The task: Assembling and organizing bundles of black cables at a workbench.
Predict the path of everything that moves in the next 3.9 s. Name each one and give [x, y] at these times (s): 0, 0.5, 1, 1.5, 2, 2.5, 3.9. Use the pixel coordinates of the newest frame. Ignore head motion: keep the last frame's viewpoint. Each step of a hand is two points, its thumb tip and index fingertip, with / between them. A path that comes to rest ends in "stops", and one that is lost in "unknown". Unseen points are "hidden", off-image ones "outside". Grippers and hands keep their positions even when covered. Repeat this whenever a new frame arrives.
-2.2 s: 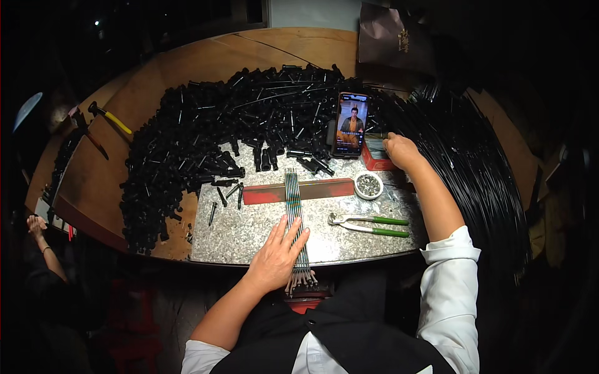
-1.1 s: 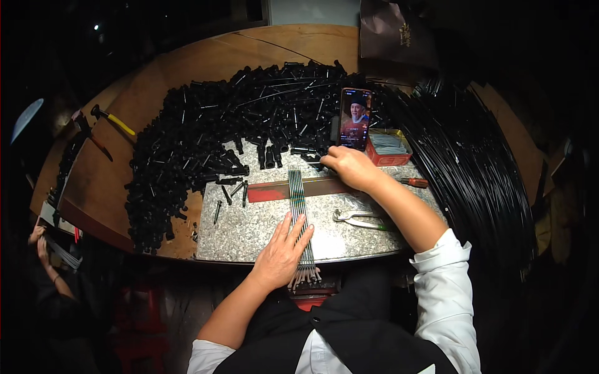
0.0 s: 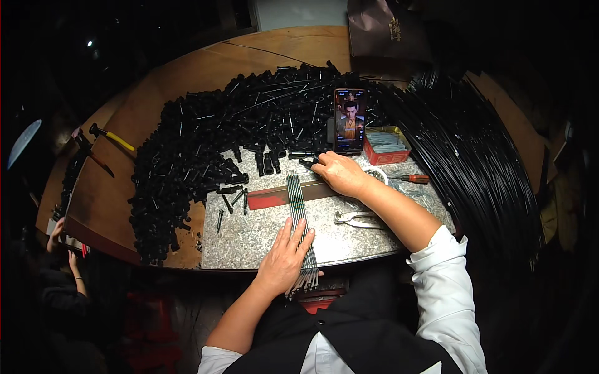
right hand: [323, 174]/[317, 169] [323, 173]/[315, 169] [316, 173]/[309, 167] [313, 173]/[305, 166] [322, 160]/[315, 153] [394, 144]/[393, 143] [389, 137]/[391, 134]

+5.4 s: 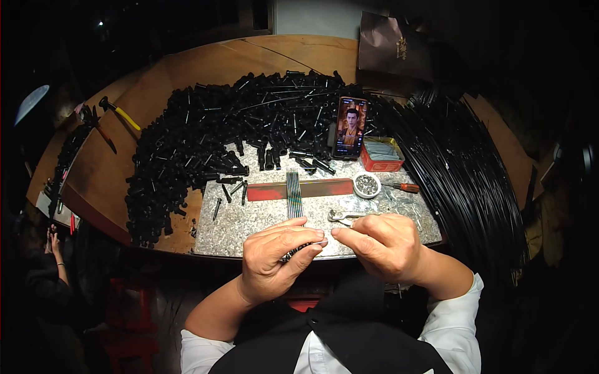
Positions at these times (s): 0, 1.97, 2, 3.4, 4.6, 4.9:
bundle of thin black rods: hidden [316, 226] [318, 215] [314, 226] [309, 239] [303, 259]
thin silver wire: hidden hidden hidden hidden [330, 253] [326, 266]
right hand: [353, 238]/[339, 230] [324, 204]/[324, 189] [330, 186]/[328, 168] [356, 198]/[339, 205] [294, 277]/[309, 274] [290, 290]/[295, 289]

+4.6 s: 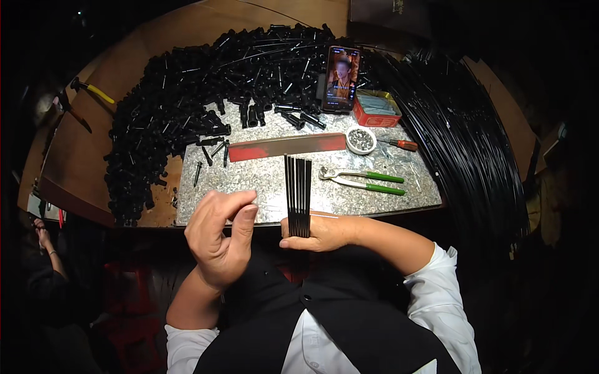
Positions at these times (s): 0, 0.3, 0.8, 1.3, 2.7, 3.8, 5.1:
bundle of thin black rods: [299, 201] [292, 226] [300, 209] [308, 227] [296, 235] [291, 234] [291, 234]
small black plastic tube cap: hidden hidden hidden hidden [261, 164] [266, 183] [268, 183]
thin silver wire: [323, 216] [318, 232] hidden hidden hidden hidden hidden
left hand: [252, 204]/[252, 191] [307, 198]/[302, 144] [361, 250]/[380, 216] [184, 174]/[181, 167] [265, 165]/[262, 146] [263, 185]/[266, 167] [262, 185]/[267, 169]
right hand: [283, 245]/[300, 241] [280, 260]/[286, 258] [293, 221]/[290, 224] [301, 211]/[298, 216] [287, 217]/[286, 223] [283, 213]/[280, 222] [282, 213]/[280, 221]

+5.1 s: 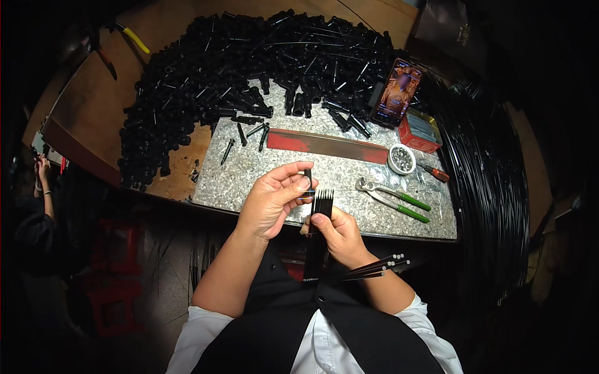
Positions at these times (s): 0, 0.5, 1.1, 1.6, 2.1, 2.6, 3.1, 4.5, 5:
bundle of thin black rods: [317, 238] [317, 237] [316, 238] [315, 240] [312, 237] [309, 240] [304, 242] [311, 253] [311, 252]
small black plastic tube cap: [308, 181] [308, 181] [310, 184] [307, 187] [301, 187] stops
left hand: [302, 182]/[309, 165] [301, 182]/[308, 166] [304, 186]/[311, 175] [303, 209]/[308, 186] [303, 206]/[304, 186] [300, 205]/[308, 190] stops
right hand: [314, 215]/[308, 222] [314, 214]/[308, 221] [313, 216]/[309, 222] [309, 217]/[304, 220] [306, 223]/[306, 220] stops

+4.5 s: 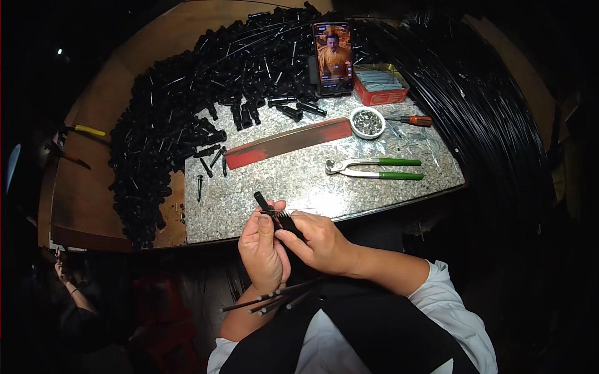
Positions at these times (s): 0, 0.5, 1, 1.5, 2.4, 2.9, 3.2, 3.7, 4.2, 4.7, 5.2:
bundle of thin black rods: [295, 257] [296, 256] [295, 257] [295, 255] [293, 248] [292, 248] [292, 246] [294, 245] [292, 239] stops
small black plastic tube cap: [262, 203] [264, 202] [264, 201] [264, 201] [265, 201] [263, 202] [262, 204] [266, 204] [270, 199] [275, 199] [283, 195]
black plastic flanged sleeve: [312, 109] [312, 109] [312, 109] [312, 109] [312, 109] [312, 109] [312, 109] [312, 109] [312, 109] [311, 107] [282, 164]
thin silver wire: [273, 212] [276, 211] [290, 210] [288, 206] [279, 204] [280, 203] [278, 207] hidden hidden hidden hidden
left hand: [261, 217]/[269, 203] [264, 215]/[270, 201] [262, 215]/[270, 202] [259, 215]/[271, 202] [256, 212]/[277, 199] [256, 212]/[277, 200] [254, 214]/[277, 200] [257, 212]/[277, 201] [260, 207]/[280, 192] [266, 207]/[291, 191] [273, 207]/[297, 188]
right hand: [280, 235]/[287, 231] [280, 234]/[287, 228] [279, 233]/[287, 230] [280, 233]/[288, 228] [281, 234]/[284, 229] [281, 231]/[290, 234] [281, 230]/[290, 235] [281, 229]/[281, 229] [318, 156]/[321, 154] [318, 112]/[323, 100] [288, 162]/[286, 155]

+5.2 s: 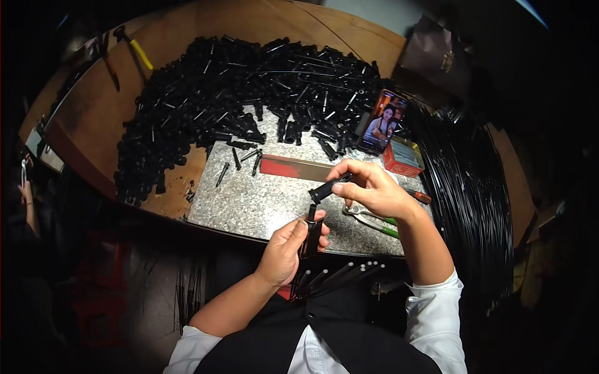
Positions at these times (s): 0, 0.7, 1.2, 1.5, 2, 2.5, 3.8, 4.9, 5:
bundle of thin black rods: [307, 256] [308, 261] [309, 263] [307, 260] [305, 260] [304, 261] [290, 261] [280, 252] [278, 252]
black plastic flanged sleeve: [327, 189] [317, 196] [315, 201] [314, 199] [308, 200] [305, 200] [283, 204] [269, 208] [266, 206]
left hand: [302, 221]/[323, 214] [305, 221]/[327, 222] [307, 224]/[327, 229] [304, 220]/[326, 222] [298, 219]/[316, 216] [296, 220]/[316, 217] [280, 226]/[298, 218] [281, 231]/[298, 212] [281, 230]/[297, 212]
right hand: [334, 190]/[331, 183] [315, 197]/[311, 181] [312, 202]/[316, 184] [310, 198]/[314, 185] [309, 233]/[310, 209] [307, 232]/[313, 218] [298, 230]/[293, 242] [290, 245]/[286, 248] [287, 247]/[284, 248]

